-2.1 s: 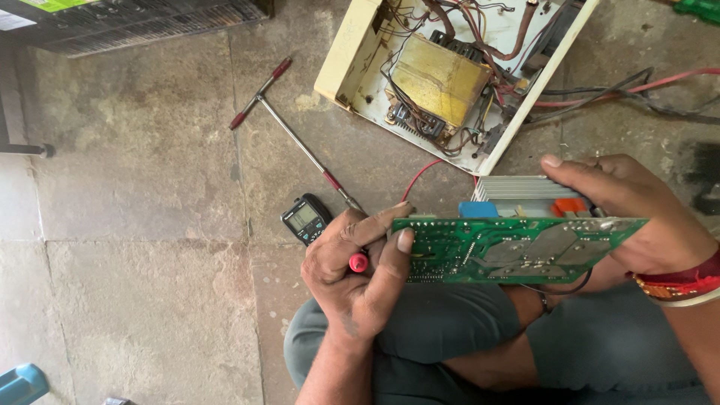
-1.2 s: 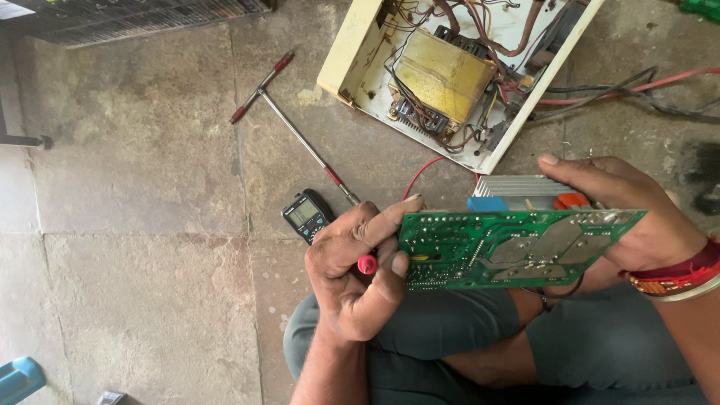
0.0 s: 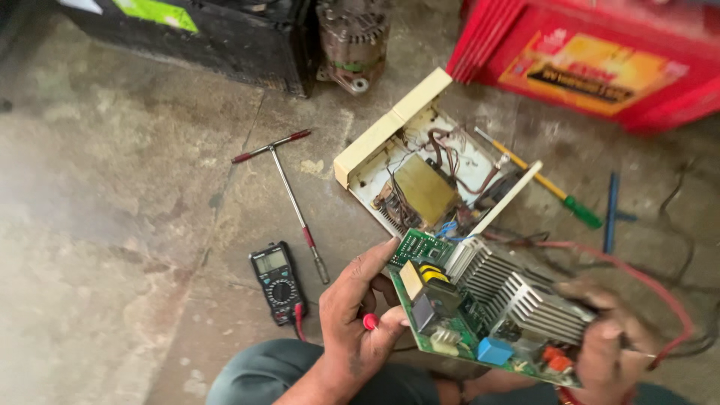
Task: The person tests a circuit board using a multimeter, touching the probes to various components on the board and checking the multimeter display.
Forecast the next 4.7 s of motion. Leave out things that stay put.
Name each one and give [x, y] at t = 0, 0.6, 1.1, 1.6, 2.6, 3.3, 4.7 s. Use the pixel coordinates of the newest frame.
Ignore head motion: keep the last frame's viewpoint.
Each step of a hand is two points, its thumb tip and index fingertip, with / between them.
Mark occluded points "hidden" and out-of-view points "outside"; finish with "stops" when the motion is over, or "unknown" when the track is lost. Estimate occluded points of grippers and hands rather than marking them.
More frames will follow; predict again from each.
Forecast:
green circuit board: [489, 306] [477, 294] [458, 287] [463, 266] [471, 221] [468, 209] [458, 205]
red multimeter probe: [370, 322] [336, 354] [335, 343] [359, 253] [378, 234] [382, 223] [362, 183]
black multimeter probe: hidden hidden hidden hidden hidden [561, 190] [582, 202]
left hand: [420, 312]/[390, 240] [406, 348]/[350, 269] [395, 334]/[342, 261] [393, 243]/[376, 222] [412, 235]/[401, 219] [412, 220]/[406, 217] [383, 183]/[393, 165]
right hand: [606, 333]/[580, 302] [527, 279]/[516, 260] [529, 274]/[494, 247] [533, 243]/[509, 249] [560, 171]/[504, 187] [533, 179]/[522, 184] [576, 207]/[529, 183]

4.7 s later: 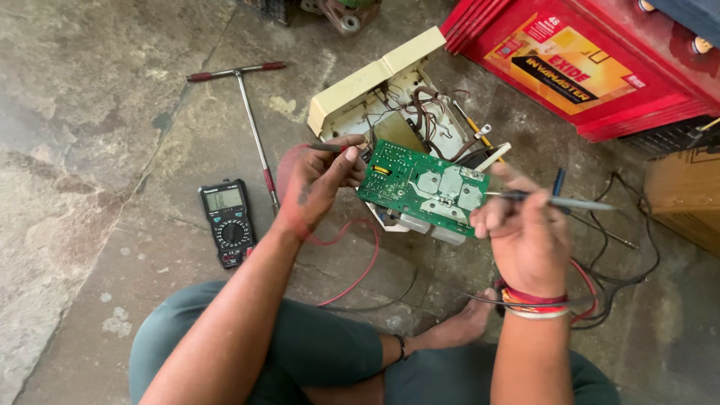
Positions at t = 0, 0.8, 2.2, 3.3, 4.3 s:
red multimeter probe: [330, 147] [338, 157] stops
black multimeter probe: [546, 200] [428, 168] [423, 162] stops
right hand: [540, 204]/[502, 176] [416, 162]/[412, 152] stops

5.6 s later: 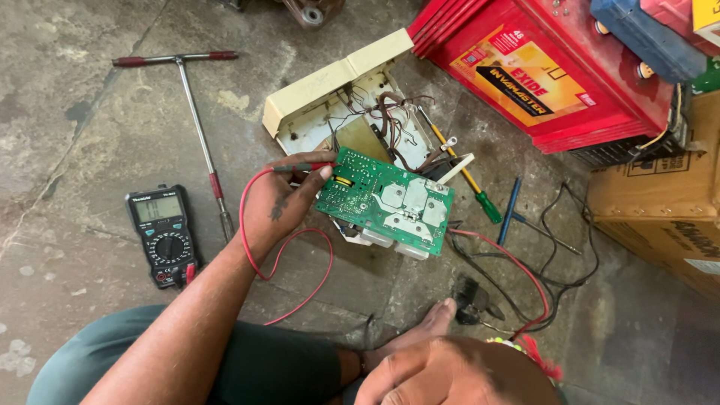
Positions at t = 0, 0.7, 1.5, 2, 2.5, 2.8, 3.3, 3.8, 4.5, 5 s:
red multimeter probe: [300, 168] [295, 168] [292, 166] [294, 166] [295, 165] [296, 165] [296, 161] [293, 158] stops
black multimeter probe: hidden hidden [424, 227] [375, 178] [372, 180] [370, 179] [370, 178] [368, 178] [374, 173] [374, 172]
left hand: [330, 172]/[332, 157] [326, 171]/[328, 155] [321, 168]/[323, 152] [321, 167]/[325, 153] [322, 168]/[325, 153] [321, 167]/[324, 153] [318, 166]/[322, 152] [317, 162]/[318, 148] stops

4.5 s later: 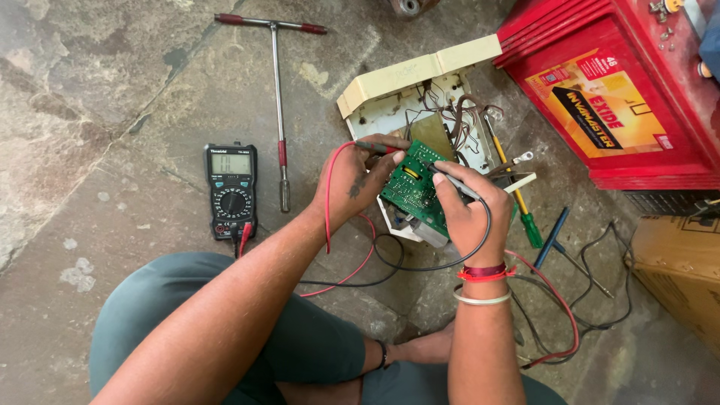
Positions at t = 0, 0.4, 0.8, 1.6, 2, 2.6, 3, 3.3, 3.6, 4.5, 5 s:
black multimeter probe: [457, 183] [457, 183] [458, 183] [497, 184] [475, 189] [490, 195] [489, 198] [490, 198] [487, 200] [482, 200] [493, 191]
right hand: [440, 177]/[442, 163] [441, 176]/[443, 163] [442, 177]/[444, 163] [476, 179]/[476, 167] [455, 184]/[457, 174] [472, 191]/[472, 184] [470, 196]/[470, 191] [471, 196]/[471, 190] [468, 198]/[468, 193] [464, 198]/[463, 192] [472, 186]/[472, 181]

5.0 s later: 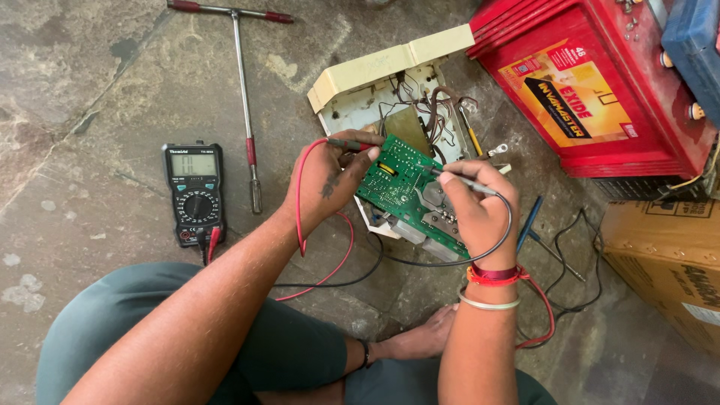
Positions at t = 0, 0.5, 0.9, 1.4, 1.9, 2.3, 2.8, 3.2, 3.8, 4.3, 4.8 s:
black multimeter probe: [467, 182] [461, 186] [449, 182] [446, 184] [448, 182] [448, 181] [444, 180] [444, 176] [438, 178] stops
right hand: [445, 179]/[445, 173] [442, 182]/[443, 176] [430, 182]/[429, 170] [428, 182]/[428, 172] [430, 179]/[430, 169] [430, 177]/[430, 166] [428, 177]/[428, 167] [431, 173]/[428, 160] [423, 175]/[421, 161] stops

